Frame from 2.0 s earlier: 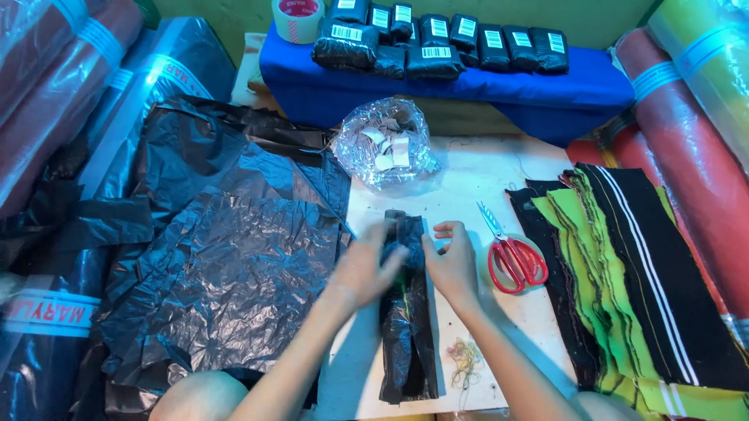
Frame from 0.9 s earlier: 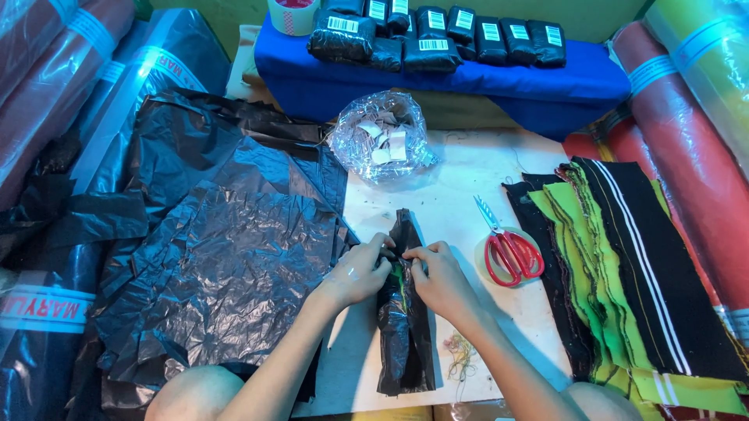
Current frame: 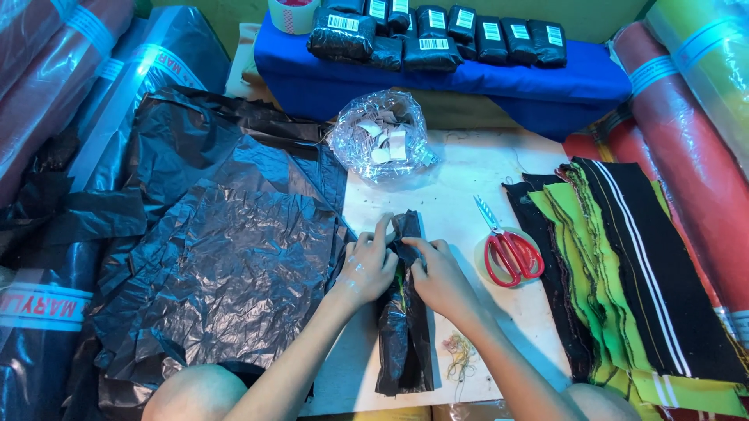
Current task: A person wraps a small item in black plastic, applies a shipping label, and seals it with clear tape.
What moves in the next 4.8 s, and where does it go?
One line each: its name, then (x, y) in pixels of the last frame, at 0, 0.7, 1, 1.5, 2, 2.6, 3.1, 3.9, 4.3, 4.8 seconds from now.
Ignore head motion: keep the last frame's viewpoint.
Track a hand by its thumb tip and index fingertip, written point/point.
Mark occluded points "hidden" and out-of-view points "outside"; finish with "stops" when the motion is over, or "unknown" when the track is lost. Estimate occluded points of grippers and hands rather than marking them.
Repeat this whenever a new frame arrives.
left hand: (387, 251)/(391, 217) (391, 254)/(391, 210) (394, 251)/(397, 238) (399, 258)/(391, 265) (409, 265)/(394, 270) (403, 282)/(392, 265) (405, 285)/(398, 258) (409, 285)/(399, 260) (408, 284)/(401, 257) (410, 286)/(401, 270)
right hand: (422, 259)/(406, 239) (423, 260)/(403, 253) (421, 258)/(404, 253) (421, 258)/(409, 254) (424, 258)/(411, 256) (424, 259)/(408, 252) (427, 257)/(411, 257) (426, 257)/(411, 257) (428, 255)/(414, 255) (400, 237)/(407, 215)

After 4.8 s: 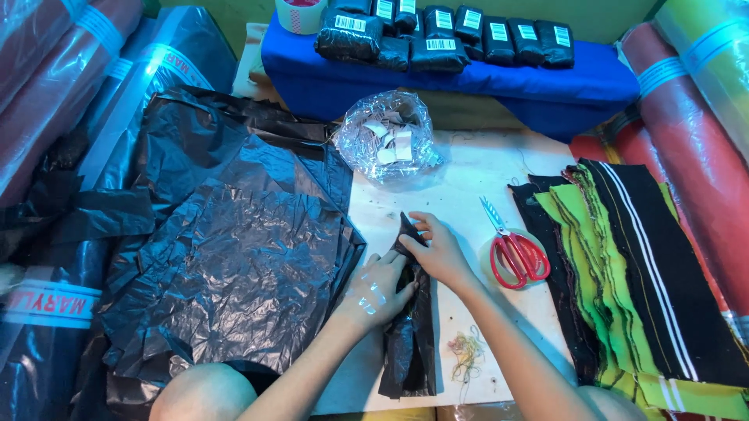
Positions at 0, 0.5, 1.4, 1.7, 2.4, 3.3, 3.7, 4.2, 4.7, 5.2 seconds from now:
black plastic-wrapped package: (410, 308) (407, 311) (409, 310) (413, 293) (406, 298) (394, 278) (397, 283) (394, 283) (380, 294) (388, 294)
left hand: (414, 285)/(405, 269) (411, 284)/(403, 267) (407, 267)/(377, 244) (406, 258)/(389, 251) (382, 226)/(410, 247) (378, 217)/(367, 224) (408, 240)/(407, 223) (408, 239)/(398, 213) (399, 266)/(400, 229) (411, 258)/(407, 227)
right hand: (404, 237)/(412, 214) (405, 240)/(402, 238) (402, 251)/(398, 249) (403, 253)/(396, 251) (402, 248)/(399, 243) (405, 256)/(383, 247) (434, 221)/(438, 207) (434, 222)/(428, 222) (413, 232)/(409, 234) (423, 219)/(418, 216)

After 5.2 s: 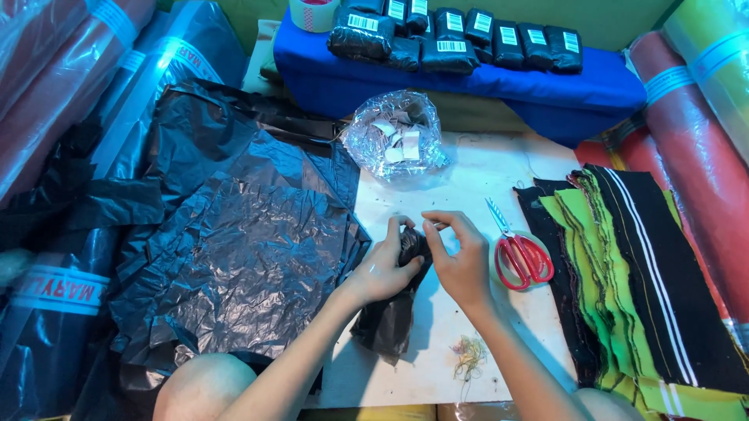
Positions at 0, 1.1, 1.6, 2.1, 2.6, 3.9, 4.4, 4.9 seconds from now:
black plastic-wrapped package: (391, 295) (399, 278) (400, 273) (391, 267) (381, 286) (396, 263) (406, 246) (399, 252)
left hand: (414, 259)/(410, 229) (402, 231)/(394, 208) (397, 236)/(386, 208) (398, 243)/(391, 202) (401, 258)/(408, 244) (403, 240)/(385, 201) (406, 227)/(381, 187) (399, 214)/(376, 198)
right hand: (426, 221)/(422, 218) (433, 221)/(432, 215) (416, 235)/(425, 205) (411, 249)/(413, 208) (392, 254)/(383, 244) (450, 222)/(440, 217) (416, 237)/(444, 198) (411, 246)/(431, 212)

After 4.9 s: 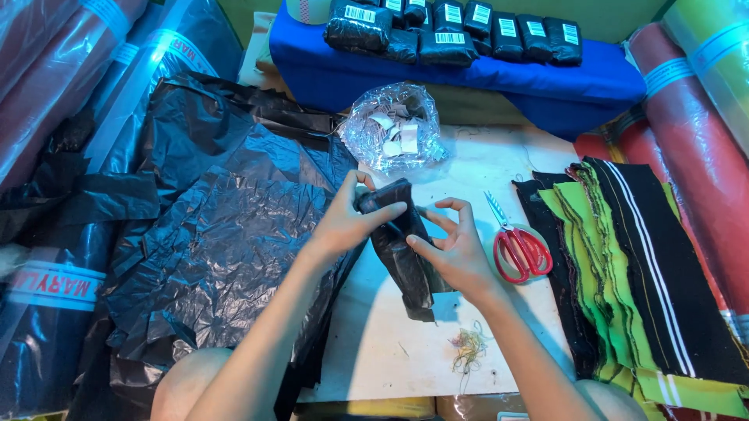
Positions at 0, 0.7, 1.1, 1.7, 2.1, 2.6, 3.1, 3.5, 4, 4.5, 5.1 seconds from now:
black plastic-wrapped package: (400, 243) (396, 260) (408, 216) (399, 210) (395, 209) (396, 205) (395, 204) (399, 206) (424, 224) (417, 223) (408, 226)
left hand: (401, 205)/(377, 189) (396, 262)/(387, 246) (410, 233)/(394, 226) (404, 226)/(388, 218) (401, 224)/(386, 217) (402, 222)/(386, 216) (402, 221)/(386, 213) (405, 223)/(388, 214) (418, 242)/(417, 230) (408, 219)/(408, 227) (406, 219)/(388, 211)
right hand: (412, 238)/(433, 203) (395, 261)/(412, 214) (433, 222)/(418, 205) (432, 219)/(413, 203) (429, 224)/(416, 203) (430, 223)/(418, 204) (430, 220)/(419, 202) (431, 220)/(434, 210) (417, 223)/(426, 229) (423, 222)/(418, 237) (419, 225)/(435, 205)

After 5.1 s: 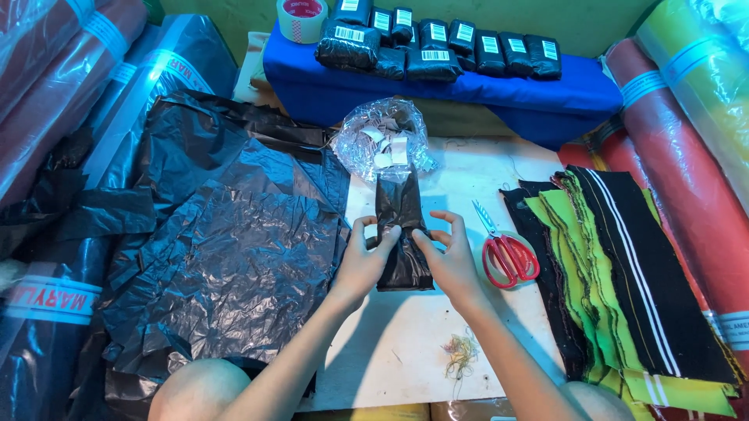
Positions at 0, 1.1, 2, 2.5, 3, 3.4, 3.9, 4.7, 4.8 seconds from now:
black plastic-wrapped package: (403, 234) (405, 244) (401, 263) (402, 265) stops
left hand: (401, 226)/(384, 220) (394, 237)/(393, 218) (397, 267)/(389, 247) (383, 253)/(381, 249) (391, 251)/(390, 249) (379, 240)/(375, 232) (380, 239)/(372, 234) (380, 252)/(386, 244) (378, 254)/(384, 248)
right hand: (413, 233)/(429, 213) (416, 235)/(410, 211) (413, 256)/(406, 234) (418, 259)/(414, 236) (417, 259)/(405, 244) (415, 258)/(405, 240) (416, 260)/(404, 234) (414, 260)/(401, 248) (413, 260)/(401, 249)

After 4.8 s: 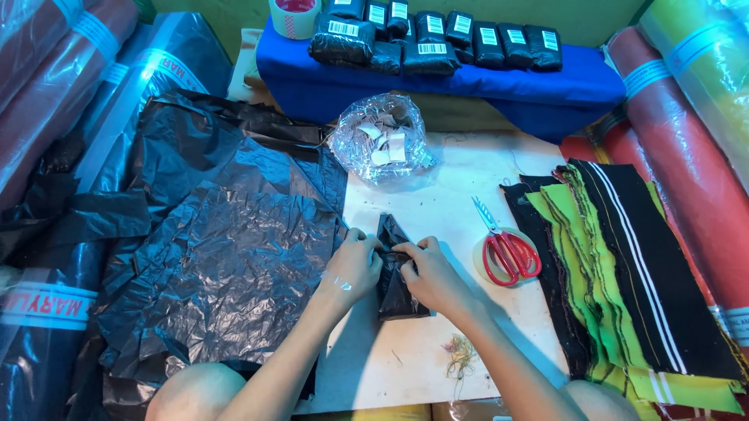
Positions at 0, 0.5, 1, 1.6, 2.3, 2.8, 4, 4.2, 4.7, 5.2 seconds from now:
black plastic-wrapped package: (398, 271) (399, 272) (399, 278) (400, 274) (404, 290) (406, 288) (405, 285) (406, 282) (395, 263) (395, 266)
left hand: (376, 256)/(382, 249) (378, 257)/(381, 245) (382, 260)/(381, 252) (379, 259)/(384, 250) (400, 273)/(395, 267) (403, 274)/(395, 267) (399, 269)/(381, 247) (394, 263)/(380, 253) (397, 228)/(372, 227) (382, 213)/(381, 231)
right hand: (411, 261)/(398, 250) (408, 262)/(404, 249) (407, 268)/(403, 254) (408, 265)/(399, 252) (411, 242)/(422, 227) (412, 236)/(409, 234) (408, 239)/(405, 237) (405, 243)/(400, 243) (400, 241)/(397, 238) (396, 246)/(393, 243)

